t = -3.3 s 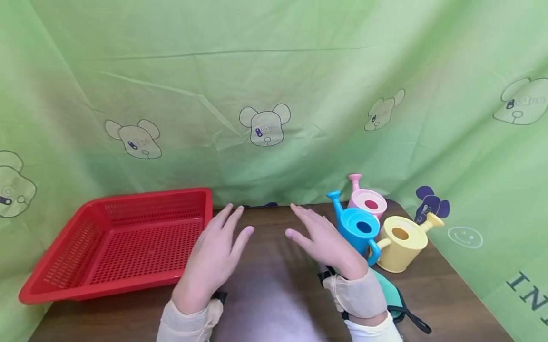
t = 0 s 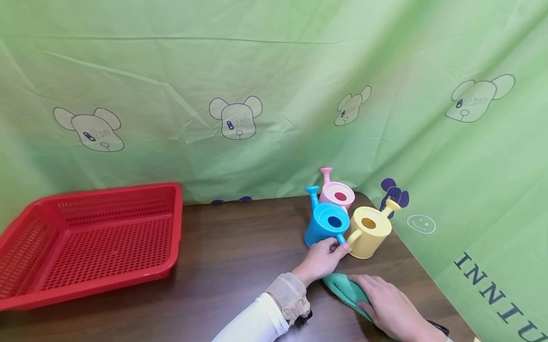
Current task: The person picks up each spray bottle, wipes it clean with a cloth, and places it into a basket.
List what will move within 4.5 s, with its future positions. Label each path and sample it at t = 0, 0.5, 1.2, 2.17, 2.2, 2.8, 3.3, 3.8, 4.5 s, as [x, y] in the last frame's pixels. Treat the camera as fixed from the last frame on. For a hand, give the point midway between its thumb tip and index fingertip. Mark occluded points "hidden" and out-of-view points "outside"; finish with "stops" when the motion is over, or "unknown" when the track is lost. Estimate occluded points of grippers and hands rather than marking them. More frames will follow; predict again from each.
blue watering can: [327, 226] [317, 222] [275, 207] [209, 187] [207, 187] [196, 183] [201, 185] [204, 185] [222, 179]
green cloth: [347, 291] [345, 290] [337, 285] [332, 280] [331, 280] [319, 222] [290, 189] [256, 187] [245, 187]
left hand: [354, 250] [331, 239] [278, 219] [200, 204] [198, 204] [183, 205] [182, 206] [185, 198] [214, 189]
right hand: [360, 295] [359, 293] [348, 286] [349, 280] [349, 280] [328, 216] [301, 177] [266, 177] [245, 187]

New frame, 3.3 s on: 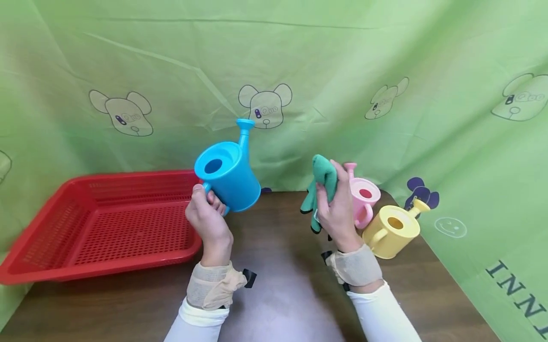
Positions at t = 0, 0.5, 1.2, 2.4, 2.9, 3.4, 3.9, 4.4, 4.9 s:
blue watering can: [229, 176] [231, 176] [249, 170] [247, 165] [246, 167] [243, 166] [241, 164] [238, 162] [234, 160]
green cloth: [320, 185] [285, 182] [273, 182] [265, 185] [271, 183] [270, 184] [261, 188] [257, 191] [255, 193]
left hand: [210, 195] [213, 188] [241, 181] [246, 183] [243, 182] [240, 181] [239, 181] [238, 180] [234, 180]
right hand: [329, 173] [294, 171] [272, 180] [266, 186] [272, 182] [269, 181] [261, 188] [258, 193] [255, 196]

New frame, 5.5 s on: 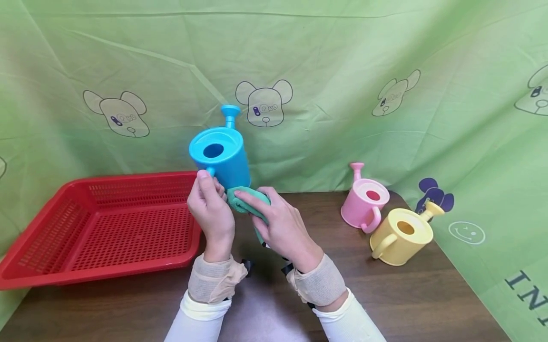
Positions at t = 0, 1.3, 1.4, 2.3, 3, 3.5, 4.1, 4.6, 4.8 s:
blue watering can: [221, 159] [216, 163] [217, 163] [236, 170] [245, 178] [242, 177] [244, 181] [247, 184] [247, 185]
green cloth: [248, 203] [263, 193] [263, 193] [273, 188] [276, 185] [272, 187] [281, 185] [285, 186] [286, 186]
left hand: [218, 181] [194, 184] [195, 184] [219, 184] [227, 184] [226, 183] [217, 183] stops
right hand: [248, 205] [262, 192] [263, 191] [272, 183] [275, 181] [272, 183] [282, 178] [287, 176] [287, 176]

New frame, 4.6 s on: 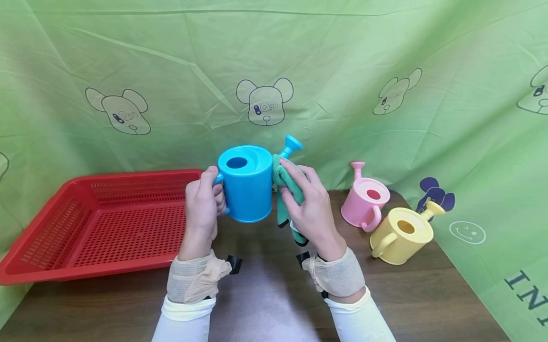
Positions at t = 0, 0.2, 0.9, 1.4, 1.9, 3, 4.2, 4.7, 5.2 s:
blue watering can: [247, 182] [247, 183] [244, 180] [239, 175] [230, 169] [224, 169] [244, 179] [240, 178] [231, 172]
green cloth: [285, 184] [286, 184] [283, 183] [278, 184] [271, 187] [274, 188] [291, 175] [296, 175] [280, 183]
left hand: [218, 183] [218, 184] [214, 182] [209, 180] [198, 179] [188, 177] [214, 182] [209, 181] [194, 178]
right hand: [287, 174] [287, 174] [284, 175] [278, 177] [271, 184] [271, 183] [294, 167] [301, 164] [282, 176]

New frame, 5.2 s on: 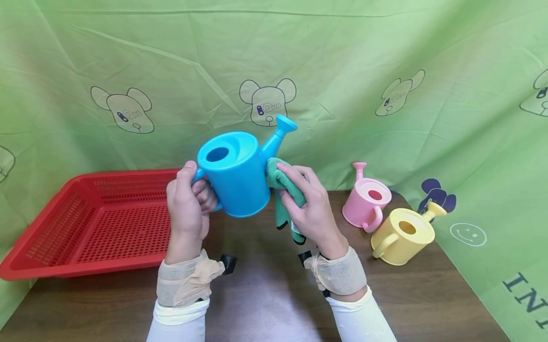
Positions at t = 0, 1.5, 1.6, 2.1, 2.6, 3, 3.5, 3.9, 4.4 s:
blue watering can: [235, 174] [236, 190] [238, 191] [234, 190] [225, 182] [227, 180] [230, 182] [227, 184] [217, 182]
green cloth: [283, 185] [287, 207] [288, 207] [294, 196] [298, 189] [304, 180] stops
left hand: [197, 180] [195, 182] [197, 182] [193, 182] [185, 181] [192, 181] [196, 189] [189, 192] [180, 189]
right hand: [285, 178] [282, 188] [283, 186] [295, 179] [305, 171] [310, 166] stops

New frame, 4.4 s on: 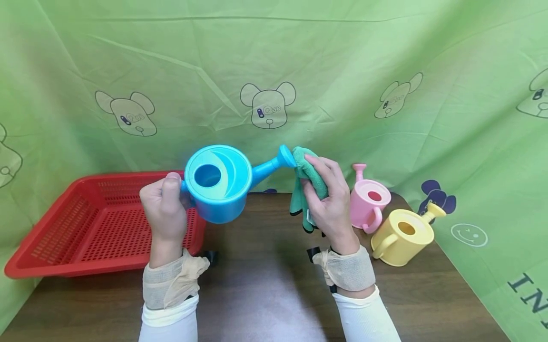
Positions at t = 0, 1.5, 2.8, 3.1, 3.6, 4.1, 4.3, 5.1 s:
blue watering can: [218, 183] [229, 180] [243, 193] [239, 190] [228, 181] [235, 187] [237, 190] [233, 176]
green cloth: [307, 181] [279, 187] [277, 186] [276, 188] [269, 193] [268, 192] [270, 192] [279, 183]
left hand: [182, 190] [219, 201] [237, 203] [233, 200] [223, 193] [234, 197] [235, 198] [208, 182]
right hand: [311, 168] [280, 183] [276, 185] [276, 187] [272, 195] [269, 195] [270, 192] [278, 180]

